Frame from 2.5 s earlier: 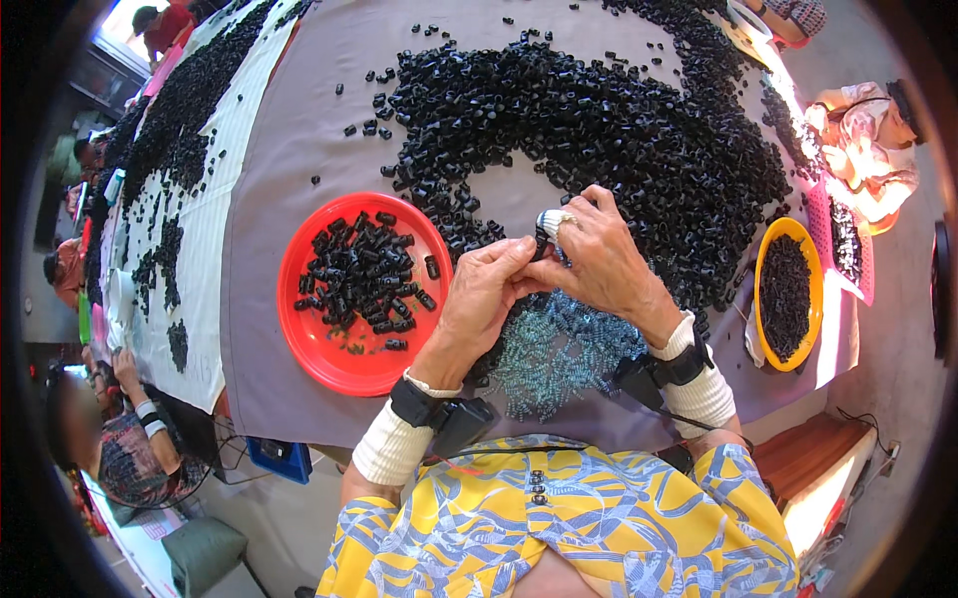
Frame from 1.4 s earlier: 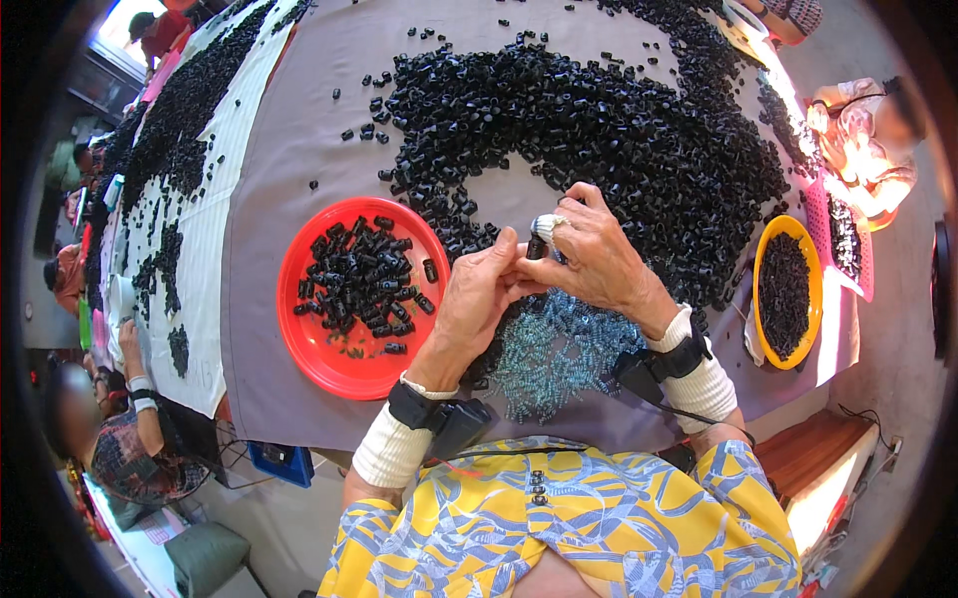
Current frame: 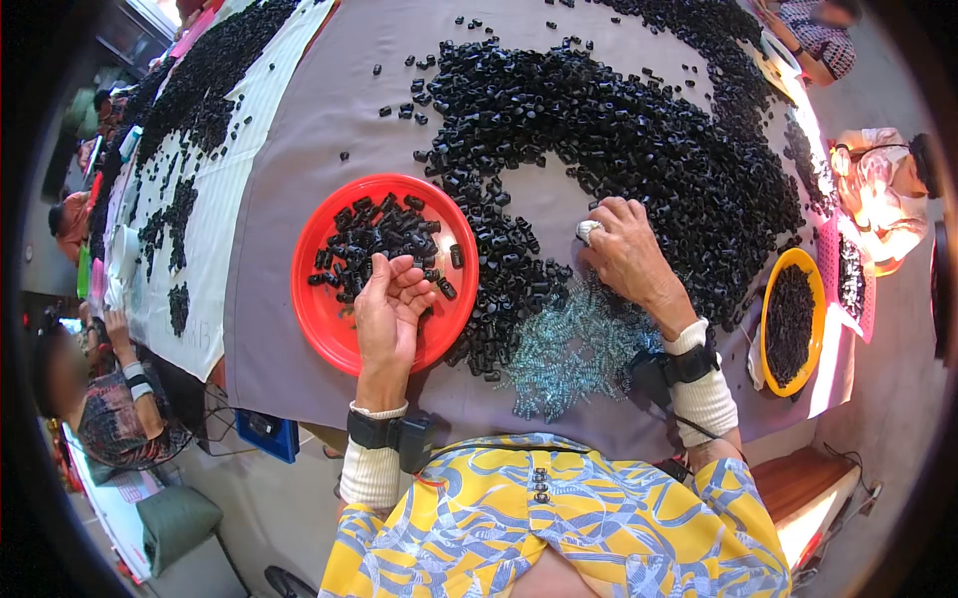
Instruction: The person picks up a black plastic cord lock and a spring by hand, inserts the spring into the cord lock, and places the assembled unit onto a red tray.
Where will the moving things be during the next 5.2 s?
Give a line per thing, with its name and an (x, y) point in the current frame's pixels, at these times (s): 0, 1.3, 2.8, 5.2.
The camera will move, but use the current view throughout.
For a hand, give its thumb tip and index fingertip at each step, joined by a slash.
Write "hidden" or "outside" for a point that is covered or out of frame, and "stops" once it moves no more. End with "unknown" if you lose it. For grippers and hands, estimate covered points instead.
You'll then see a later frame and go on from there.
left hand: (377, 258)/(405, 259) (624, 519)/(644, 508) (445, 259)/(463, 255) (461, 260)/(471, 263)
right hand: (587, 249)/(589, 239) (598, 253)/(608, 244) (599, 247)/(599, 240) (598, 227)/(601, 213)

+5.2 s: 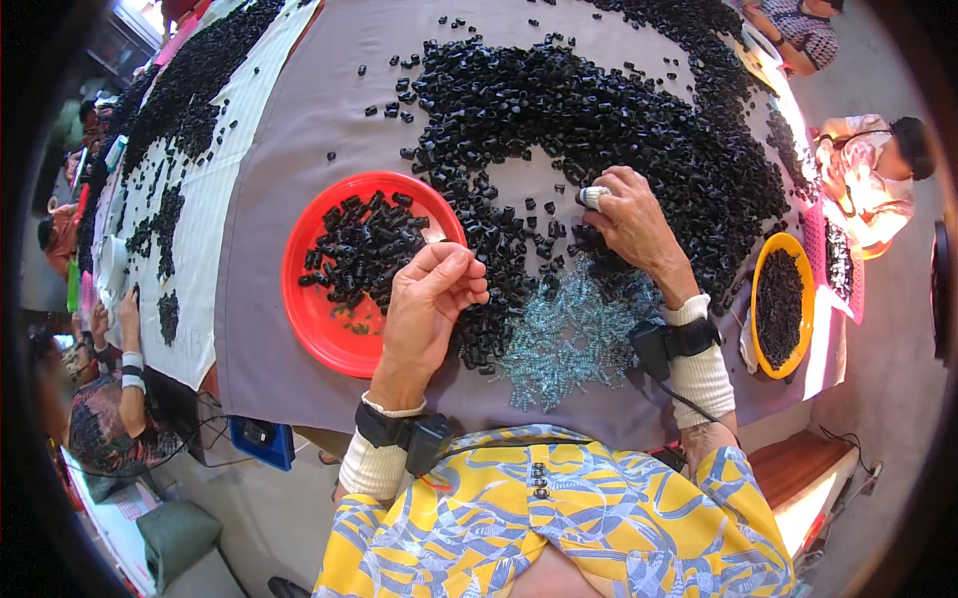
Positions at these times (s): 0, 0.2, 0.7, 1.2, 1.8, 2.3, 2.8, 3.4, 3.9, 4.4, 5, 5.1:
black plastic cord lock: hidden hidden hidden (535, 247) (519, 241) (518, 241) (526, 244) (532, 249) (513, 214) (513, 202) (515, 179) (524, 196)
left hand: (452, 251)/(463, 254) (464, 250)/(474, 253) (477, 252)/(487, 252) (525, 256)/(534, 258) (506, 246)/(511, 234) (505, 247)/(511, 231) (517, 251)/(520, 235) (528, 257)/(531, 241) (509, 222)/(514, 208) (507, 210)/(512, 198) (509, 187)/(514, 175) (521, 202)/(524, 192)
right hand: (587, 217)/(589, 202) (591, 220)/(590, 213) (556, 226)/(549, 221) (539, 276)/(549, 257) (568, 224)/(565, 217) (559, 226)/(565, 222) (540, 246)/(546, 231) (540, 255)/(543, 237) (567, 195)/(571, 190) (553, 213)/(554, 202) (561, 209)/(573, 198) (556, 213)/(569, 197)

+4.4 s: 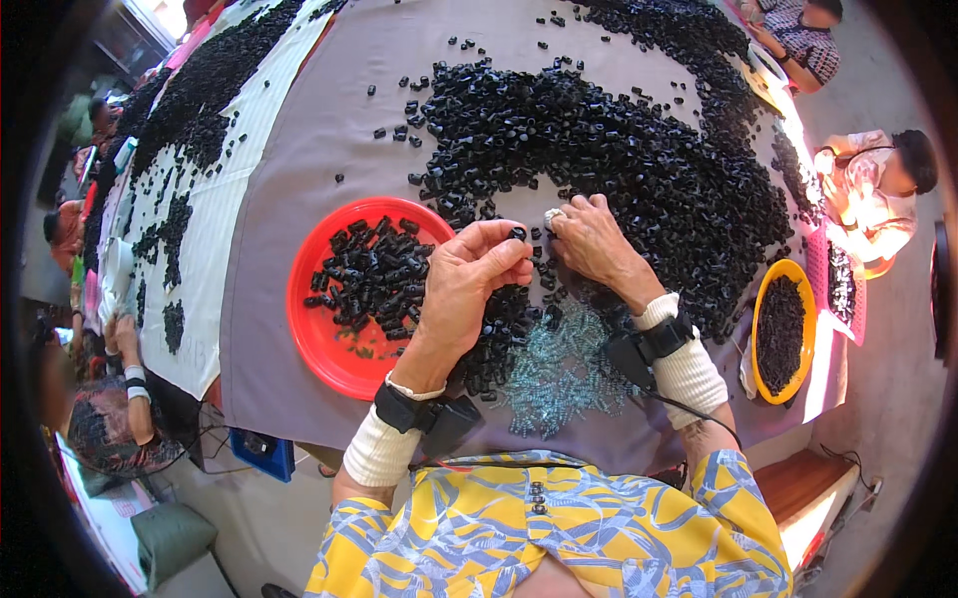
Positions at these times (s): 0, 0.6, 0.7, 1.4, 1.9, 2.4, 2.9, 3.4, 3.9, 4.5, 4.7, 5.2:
black plastic cord lock: (518, 233) (520, 211) (529, 227) (538, 240) (538, 242) (542, 244) (543, 246) stops
left hand: (512, 242)/(517, 229) (514, 219)/(520, 206) (526, 234)/(529, 223) (534, 248)/(532, 229) (536, 252)/(540, 233) stops
right hand: (557, 240)/(558, 229) (565, 240)/(577, 229) (560, 245)/(573, 229) (554, 258)/(563, 250) (562, 249)/(573, 231) (557, 254)/(565, 237) (565, 254)/(571, 239) (569, 266)/(573, 265) (567, 260)/(569, 255) (559, 258)/(569, 257) (562, 259)/(571, 259) (563, 250)/(571, 241)

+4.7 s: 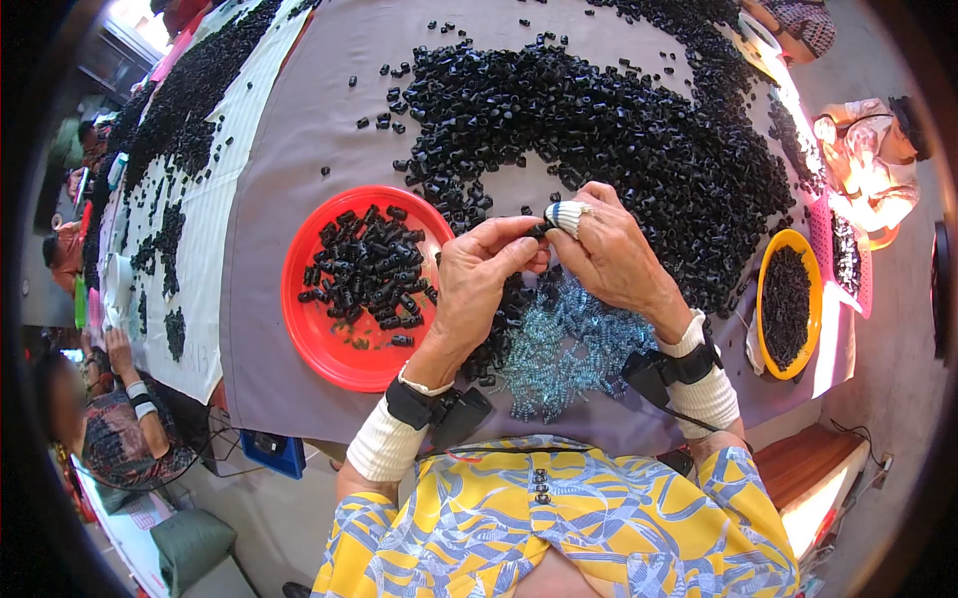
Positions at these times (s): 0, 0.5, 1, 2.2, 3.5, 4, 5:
right hand: (551, 238)/(561, 237) (552, 229)/(559, 219) (547, 242)/(554, 233) (548, 245)/(557, 237) (526, 257)/(552, 233) stops

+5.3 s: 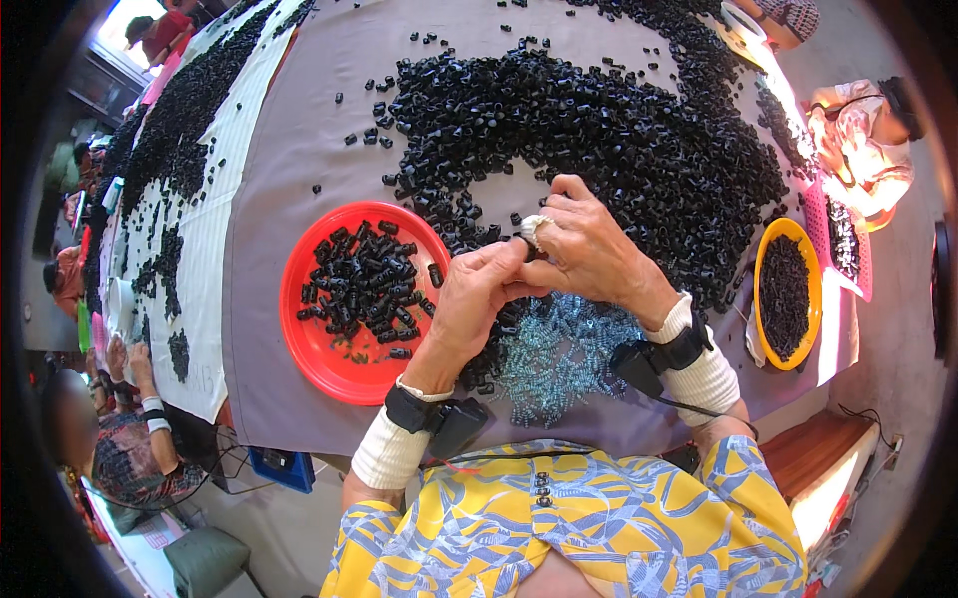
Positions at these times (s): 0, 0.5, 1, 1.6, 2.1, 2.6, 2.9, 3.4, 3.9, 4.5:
black plastic cord lock: hidden hidden hidden (525, 250) (509, 251) (490, 251) (472, 249) (456, 251) (468, 244) (475, 243)
left hand: (507, 241)/(535, 254) (389, 248)/(420, 247) (418, 260)/(441, 263) (490, 253)/(504, 248) (487, 250)/(506, 243) (471, 241)/(483, 234) (448, 236)/(471, 227) (434, 239)/(453, 228) (461, 248)/(467, 232) (469, 250)/(476, 232)
right hand: (517, 267)/(548, 246) (566, 220)/(581, 211) (540, 265)/(542, 259) (530, 263)/(543, 240) (538, 250)/(541, 233) (577, 238)/(578, 229) (575, 272)/(576, 265) (555, 237)/(553, 230) (576, 226)/(578, 224) (570, 219)/(569, 211)

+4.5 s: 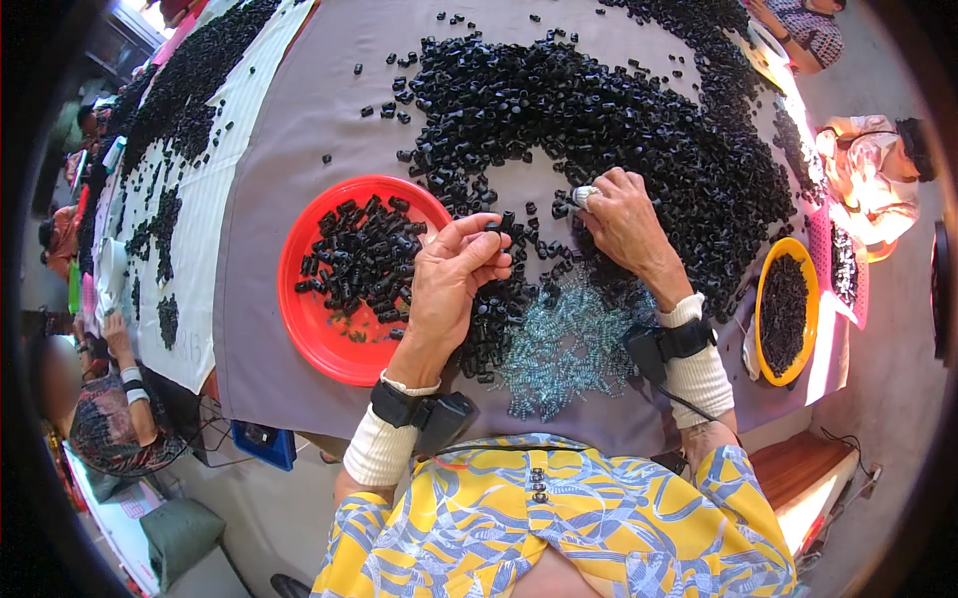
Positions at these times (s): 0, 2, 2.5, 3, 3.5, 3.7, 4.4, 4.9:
black plastic cord lock: (493, 229) (497, 233) (490, 232) (493, 233) (497, 235) (498, 237) (518, 236) (526, 246)
right hand: (586, 215)/(586, 207) (561, 205)/(556, 198) (584, 266)/(586, 260) (578, 228)/(579, 221) (572, 246)/(572, 238) (570, 238)/(573, 234) (544, 246)/(548, 229) (537, 252)/(544, 233)

